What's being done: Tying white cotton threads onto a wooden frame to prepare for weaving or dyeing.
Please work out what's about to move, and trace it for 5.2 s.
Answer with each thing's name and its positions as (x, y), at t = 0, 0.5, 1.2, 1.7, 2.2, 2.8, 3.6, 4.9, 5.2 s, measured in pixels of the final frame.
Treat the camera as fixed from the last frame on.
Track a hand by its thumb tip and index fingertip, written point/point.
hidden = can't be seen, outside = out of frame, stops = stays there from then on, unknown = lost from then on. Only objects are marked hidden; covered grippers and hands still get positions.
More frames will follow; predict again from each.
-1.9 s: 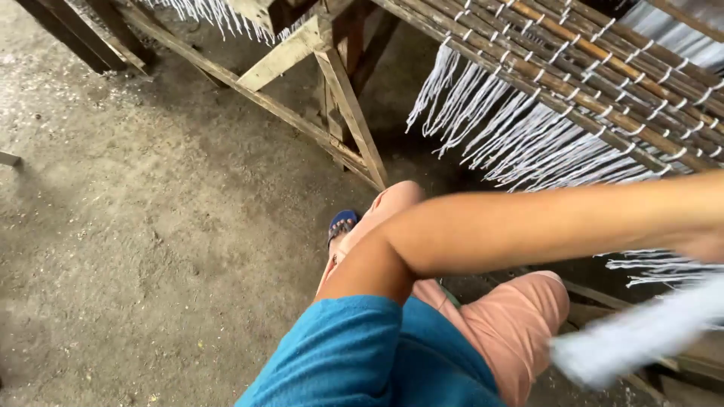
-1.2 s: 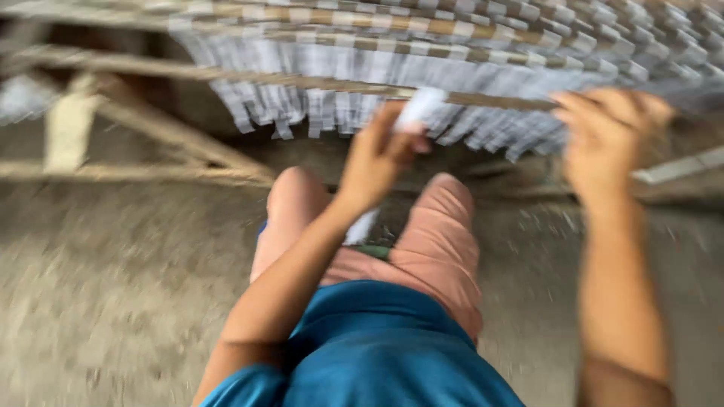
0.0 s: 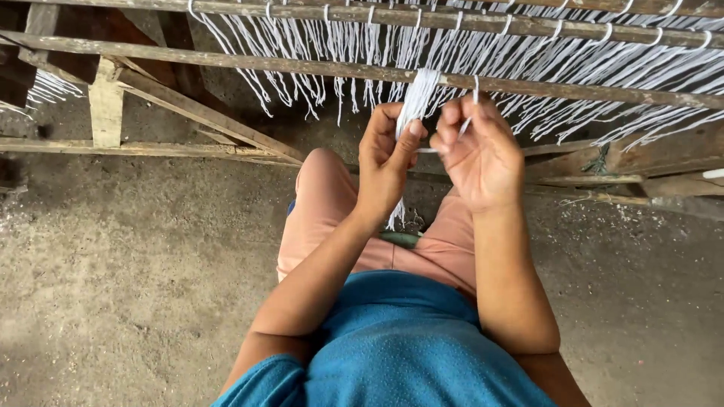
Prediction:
bundle of white threads: (417, 102) (414, 100) (410, 104) (372, 98) (370, 102) (402, 100) (416, 94) (379, 99) (389, 97)
left hand: (414, 123)/(414, 115) (410, 119)/(409, 114) (419, 132)/(415, 124) (377, 114)/(385, 120) (373, 121)/(380, 127) (415, 128)/(407, 126) (410, 114)/(415, 111) (392, 106)/(380, 112) (398, 104)/(393, 111)
right hand: (468, 110)/(465, 104) (448, 104)/(445, 99) (469, 95)/(465, 104) (621, 109)/(603, 121) outside (582, 147)/(555, 157) (463, 90)/(467, 83) outside/(698, 125) (686, 123)/(627, 134)

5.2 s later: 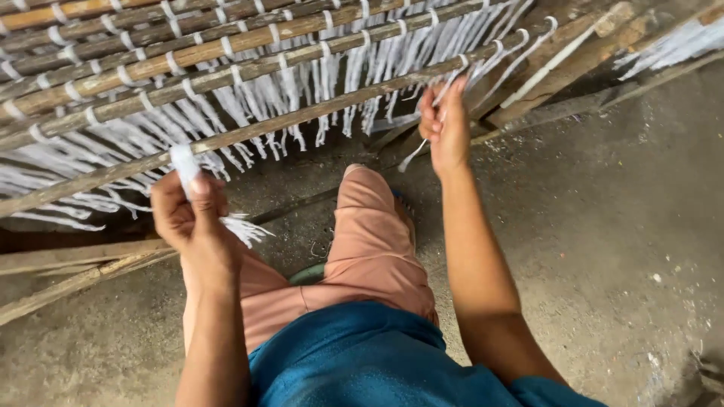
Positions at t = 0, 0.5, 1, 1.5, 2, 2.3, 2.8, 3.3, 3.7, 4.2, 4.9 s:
bundle of white threads: (187, 172) (203, 152) (208, 151) (200, 152) (190, 160) (194, 157) (198, 150) (195, 152) (193, 152) (190, 155) (197, 149)
left hand: (200, 174)/(201, 181) (201, 171)/(213, 164) (206, 169)/(218, 162) (200, 177)/(207, 164) (194, 172)/(206, 171) (199, 171)/(208, 167) (196, 168)/(208, 159) (200, 173)/(212, 167) (198, 176)/(211, 171) (192, 174)/(204, 170) (193, 172)/(205, 164)
right hand: (456, 83)/(425, 107) (250, 162)/(243, 161) (259, 135)/(253, 134) (265, 125)/(265, 124) (424, 77)/(401, 102) (401, 99)/(370, 119) (246, 164)/(242, 161) (246, 129)/(243, 126) (216, 157)/(220, 142) (338, 103)/(317, 116) (291, 204)/(296, 207)

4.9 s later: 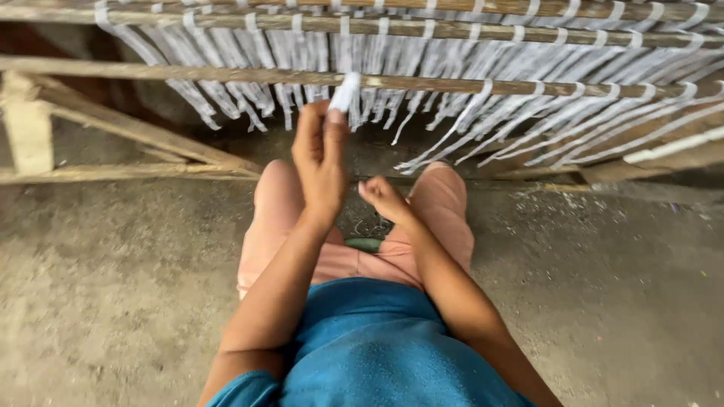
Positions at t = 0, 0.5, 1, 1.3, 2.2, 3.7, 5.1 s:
bundle of white threads: (344, 95) (346, 93) (345, 93) (325, 92) (296, 89) (210, 88) (218, 87)
left hand: (332, 114)/(343, 111) (335, 112)/(342, 109) (335, 113)/(343, 112) (313, 106)/(319, 103) (296, 104)/(303, 102) (204, 102)/(217, 114) (212, 106)/(217, 106)
right hand: (366, 179)/(369, 184) (358, 92)/(353, 94) (372, 99)/(364, 89) (378, 89)/(377, 87) (383, 130)/(372, 144) (329, 91)/(309, 92) (272, 90)/(263, 101)

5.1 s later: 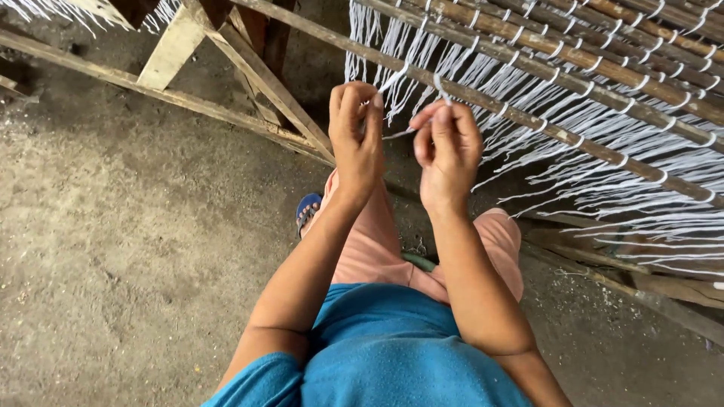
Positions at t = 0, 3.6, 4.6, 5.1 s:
left hand: (377, 97)/(380, 97) (326, 39)/(317, 1) (519, 73)/(527, 62) outside

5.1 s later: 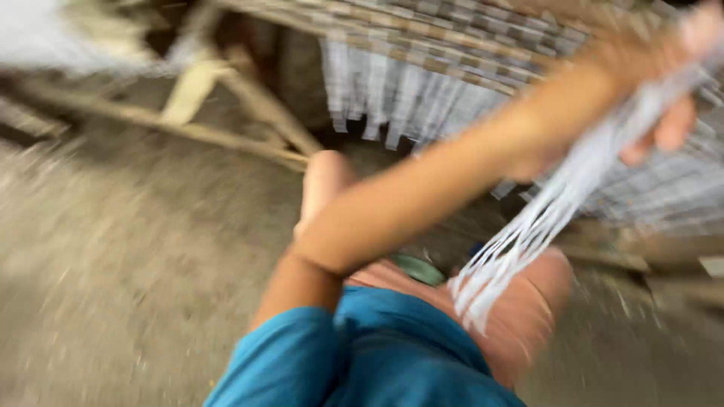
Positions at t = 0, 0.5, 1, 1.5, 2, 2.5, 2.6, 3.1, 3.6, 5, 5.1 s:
bundle of white threads: (577, 181) (541, 148) (480, 155) (495, 161) (498, 159) (506, 160) (510, 160) (517, 162) (431, 203) (458, 145) (456, 146)
thin orange-brown wooden stick: hidden (518, 107) (498, 159) (496, 170) (477, 162) (469, 152) (471, 150) (478, 142) (482, 133) (447, 139) (447, 139)
left hand: (665, 69)/(658, 144) (547, 174)/(565, 153) (481, 157)/(496, 164) (493, 169)/(507, 176) (494, 169)/(506, 173) (497, 172)/(508, 175) (498, 173)/(507, 175) (503, 177)/(497, 180) (506, 182)/(511, 173) (449, 160)/(457, 160) (447, 160)/(454, 158)

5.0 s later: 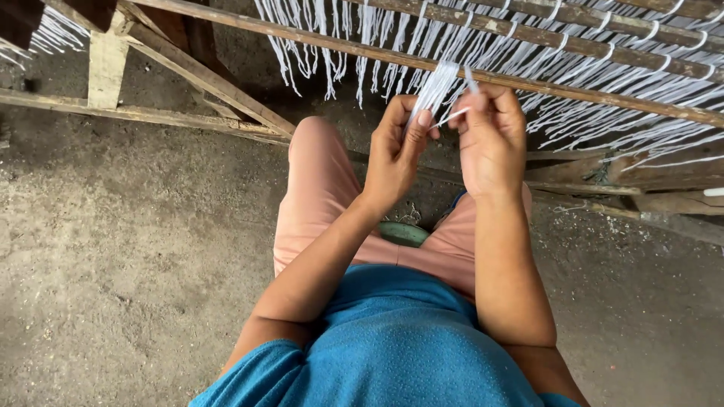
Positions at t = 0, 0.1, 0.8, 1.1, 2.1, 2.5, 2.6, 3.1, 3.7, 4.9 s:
bundle of white threads: (433, 94) (430, 96) (385, 92) (379, 94) (434, 93) (426, 90) (422, 92) (396, 91) (419, 90) (435, 92)
left hand: (424, 115)/(433, 113) (422, 115)/(430, 111) (388, 112)/(381, 116) (385, 113)/(377, 116) (420, 110)/(429, 107) (416, 106)/(416, 104) (415, 108)/(416, 105) (397, 109)/(397, 101) (407, 105)/(415, 106) (425, 111)/(434, 106)
right hand: (477, 100)/(472, 99) (481, 102)/(478, 97) outside/(722, 156) outside (484, 102)/(478, 96) (446, 92)/(446, 87) (466, 94)/(470, 86) (716, 148)/(677, 155) (490, 160)/(479, 169) (479, 102)/(475, 100)

